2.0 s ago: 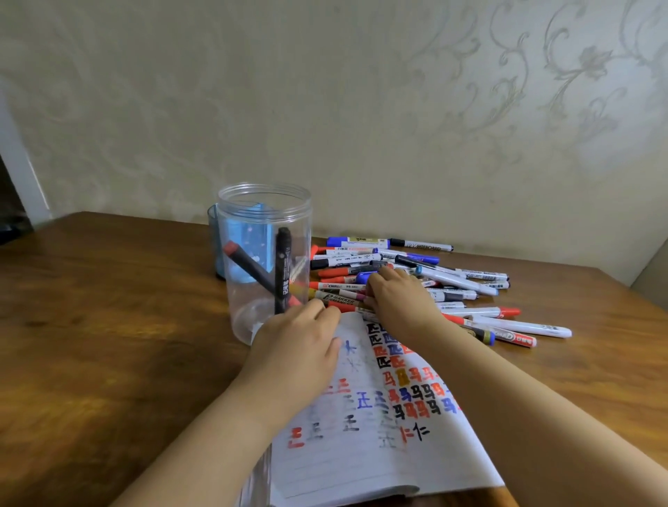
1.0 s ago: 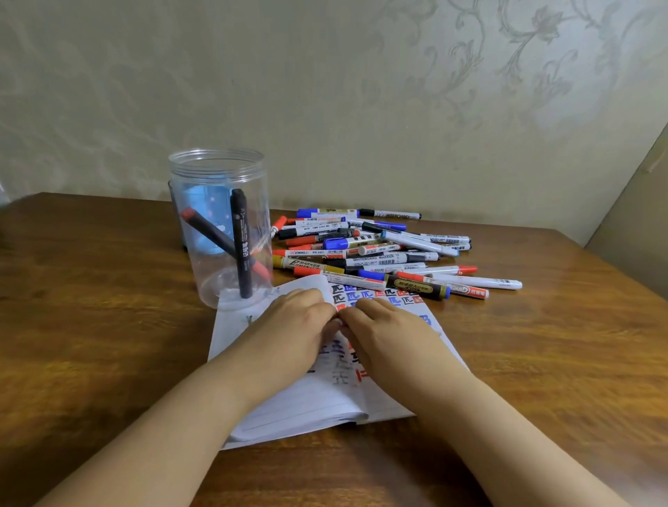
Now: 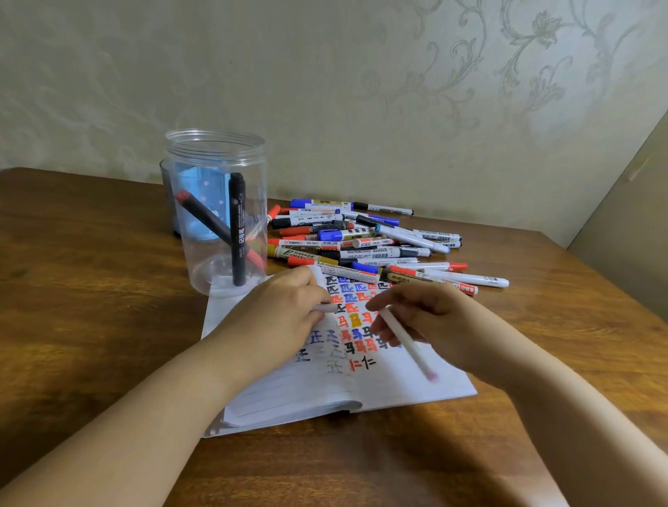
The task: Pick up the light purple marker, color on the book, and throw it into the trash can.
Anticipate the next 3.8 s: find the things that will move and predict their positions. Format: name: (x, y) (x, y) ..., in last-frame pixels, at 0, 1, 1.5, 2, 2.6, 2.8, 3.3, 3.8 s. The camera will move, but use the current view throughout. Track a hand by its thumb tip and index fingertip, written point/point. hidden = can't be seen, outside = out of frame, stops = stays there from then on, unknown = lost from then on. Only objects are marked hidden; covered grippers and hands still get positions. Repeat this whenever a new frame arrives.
light purple marker with white barrel: (405, 341) (437, 342) (441, 340) (428, 280) (424, 295) (414, 301) (412, 309) (379, 272)
left hand: (331, 303)/(342, 287) (338, 329)/(335, 325) (339, 324)/(340, 316) (349, 300)/(342, 297) (340, 310)/(342, 306) (342, 318)/(348, 312) (353, 327)/(352, 329) (323, 277)/(328, 279)
right hand: (392, 304)/(366, 309) (379, 335)/(402, 351) (384, 342)/(410, 356) (378, 270)/(382, 286) (382, 284)/(403, 300) (375, 290)/(397, 306) (369, 295)/(394, 316) (401, 255)/(378, 269)

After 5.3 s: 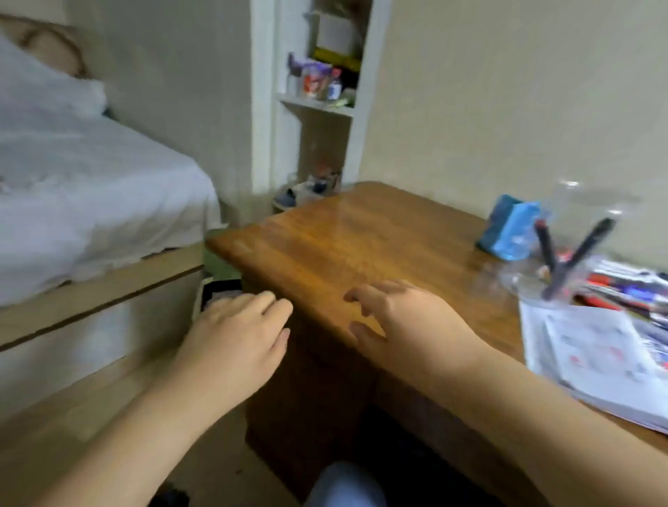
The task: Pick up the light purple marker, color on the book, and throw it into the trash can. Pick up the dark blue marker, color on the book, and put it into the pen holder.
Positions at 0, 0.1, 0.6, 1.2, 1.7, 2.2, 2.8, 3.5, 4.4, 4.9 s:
left hand: (282, 339)/(282, 327) (390, 314)/(393, 299) outside outside/(667, 339) outside outside outside outside outside outside
right hand: (344, 316)/(332, 287) (451, 302)/(441, 273) outside outside outside outside outside outside outside outside

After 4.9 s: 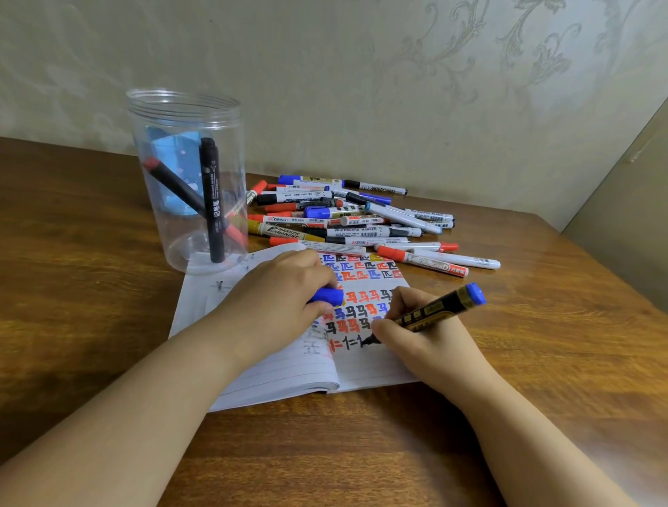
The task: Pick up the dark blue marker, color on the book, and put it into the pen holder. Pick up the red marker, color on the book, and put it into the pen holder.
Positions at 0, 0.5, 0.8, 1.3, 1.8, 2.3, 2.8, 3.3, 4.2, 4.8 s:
dark blue marker with black and gold barrel: (428, 315) (430, 314) (449, 280) (425, 267) (397, 277) (371, 256) (290, 50) (229, 196) (199, 208) (199, 208)
red marker with white barrel: (318, 247) (318, 247) (318, 247) (318, 247) (318, 247) (318, 247) (318, 247) (318, 247) (318, 244) (352, 281)
left hand: (337, 298)/(345, 276) (339, 298)/(345, 275) (338, 287)/(347, 273) (331, 273)/(336, 254) (348, 284)/(358, 266) (333, 269)/(335, 256) (187, 220)/(191, 191) (162, 244)/(167, 214) (288, 250)/(289, 233) (336, 275)/(329, 269)
right hand: (370, 320)/(398, 331) (372, 322)/(398, 331) (383, 274)/(400, 284) (384, 251)/(394, 268) (368, 258)/(391, 278) (399, 234)/(386, 250) (321, 14)/(314, 15) (218, 109)/(222, 146) (322, 235)/(326, 233) (357, 290)/(358, 269)

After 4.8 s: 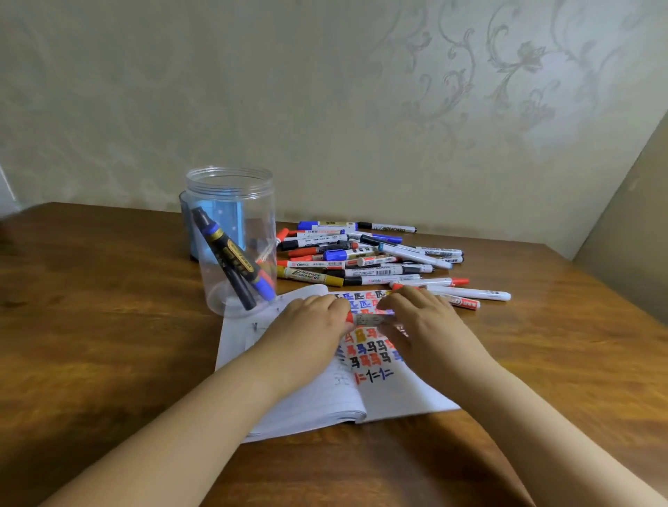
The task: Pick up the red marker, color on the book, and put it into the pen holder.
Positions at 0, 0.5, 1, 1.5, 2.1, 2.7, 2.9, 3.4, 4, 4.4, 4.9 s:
red marker with white barrel: (371, 319) (360, 342) (366, 352) (358, 353) (376, 346) (359, 349) (365, 348) (358, 350) (386, 348) (434, 348) (449, 334)
left hand: (356, 314)/(350, 309) (366, 338)/(365, 340) (366, 342)/(365, 341) (364, 348)/(354, 356) (368, 339)/(365, 338) (363, 343)/(351, 354) (362, 342)/(345, 355) (361, 344)/(347, 363) (362, 339)/(360, 336) (364, 333)/(366, 315) (364, 342)/(369, 321)
right hand: (376, 327)/(376, 308) (364, 351)/(362, 350) (362, 355)/(362, 351) (365, 366)/(367, 365) (356, 347)/(357, 335) (355, 358)/(344, 347) (349, 348)/(350, 342) (351, 352)/(341, 338) (371, 351)/(372, 356) (413, 315)/(393, 319) (419, 306)/(401, 331)

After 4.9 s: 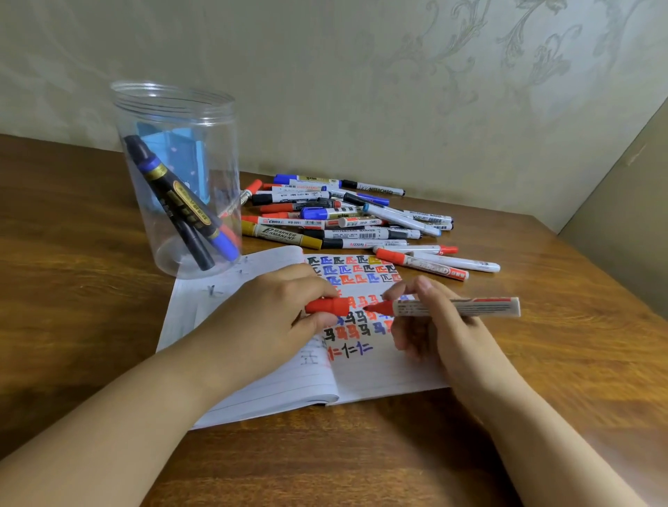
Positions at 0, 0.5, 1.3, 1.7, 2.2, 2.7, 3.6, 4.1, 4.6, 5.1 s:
red marker with white barrel: (443, 307) (448, 325) (452, 324) (455, 322) (408, 250) (393, 276) (386, 282) (343, 134) (216, 159) (224, 194)
left hand: (343, 313)/(349, 288) (345, 330)/(349, 304) (344, 327)/(350, 301) (341, 320)/(342, 298) (314, 275)/(319, 251) (330, 299)/(335, 272) (338, 298)/(339, 288) (259, 230)/(245, 225) (228, 218)/(221, 218) (245, 227)/(238, 222)
right hand: (410, 273)/(387, 302) (385, 317)/(417, 337) (390, 320)/(418, 336) (394, 322)/(424, 337) (373, 229)/(373, 253) (368, 256)/(391, 277) (343, 253)/(371, 288) (434, 115)/(402, 131) (215, 69)/(220, 85) (283, 155)/(279, 160)

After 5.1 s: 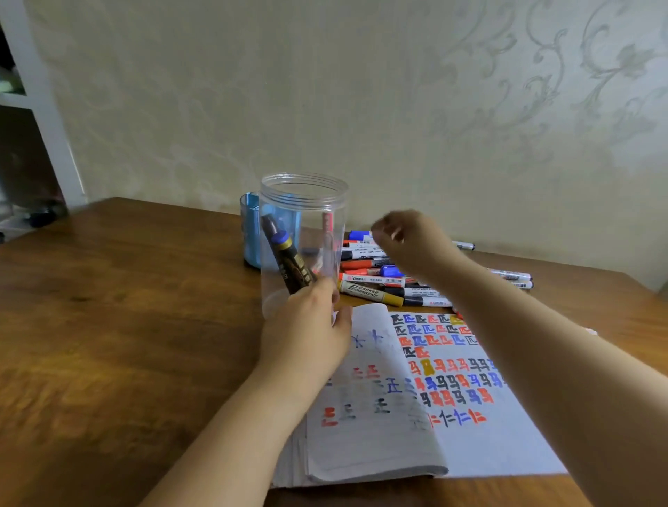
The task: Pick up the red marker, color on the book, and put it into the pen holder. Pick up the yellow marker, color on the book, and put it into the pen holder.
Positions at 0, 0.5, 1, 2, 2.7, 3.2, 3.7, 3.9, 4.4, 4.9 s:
yellow marker: (369, 293) (359, 281) (448, 359) (452, 394) (446, 397) (512, 388) (555, 365) (589, 402) (581, 404) (578, 405)
left hand: (350, 293)/(343, 287) (357, 295)/(348, 290) (434, 355)/(434, 314) (450, 391)/(440, 395) (443, 393)/(429, 394) (436, 363)/(429, 345) (449, 385)/(448, 357) (451, 385)/(455, 346) (448, 396)/(453, 372) (446, 397)/(450, 372)
right hand: (376, 225)/(369, 228) (356, 276)/(361, 273) (450, 364)/(442, 344) (438, 402)/(426, 382) (439, 409)/(425, 386) (489, 386)/(479, 330) (513, 392)/(497, 370) (507, 370)/(520, 387) (505, 385)/(531, 404) (501, 387)/(533, 410)

